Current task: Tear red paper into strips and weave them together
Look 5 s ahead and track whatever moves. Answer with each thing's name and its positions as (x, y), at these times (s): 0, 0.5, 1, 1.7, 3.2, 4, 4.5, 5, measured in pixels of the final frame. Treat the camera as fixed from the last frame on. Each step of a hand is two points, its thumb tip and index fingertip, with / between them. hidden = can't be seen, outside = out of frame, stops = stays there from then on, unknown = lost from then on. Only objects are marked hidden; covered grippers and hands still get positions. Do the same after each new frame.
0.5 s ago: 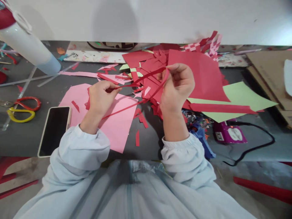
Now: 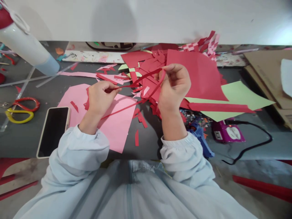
long narrow red paper strip: (160, 71) (161, 70) (162, 70) (162, 70) (162, 70) (160, 71) (141, 82) (132, 93)
left hand: (119, 89)/(117, 91) (119, 90)/(117, 91) (119, 90)/(118, 91) (119, 90)/(117, 91) (120, 90)/(117, 92) (121, 90)/(118, 92) (122, 91)/(120, 92) (129, 93)/(126, 94)
right hand: (162, 72)/(164, 71) (162, 74)/(164, 70) (163, 73)/(164, 70) (164, 72)/(164, 70) (163, 75)/(163, 71) (162, 75)/(162, 70) (143, 81)/(144, 81) (137, 89)/(131, 87)

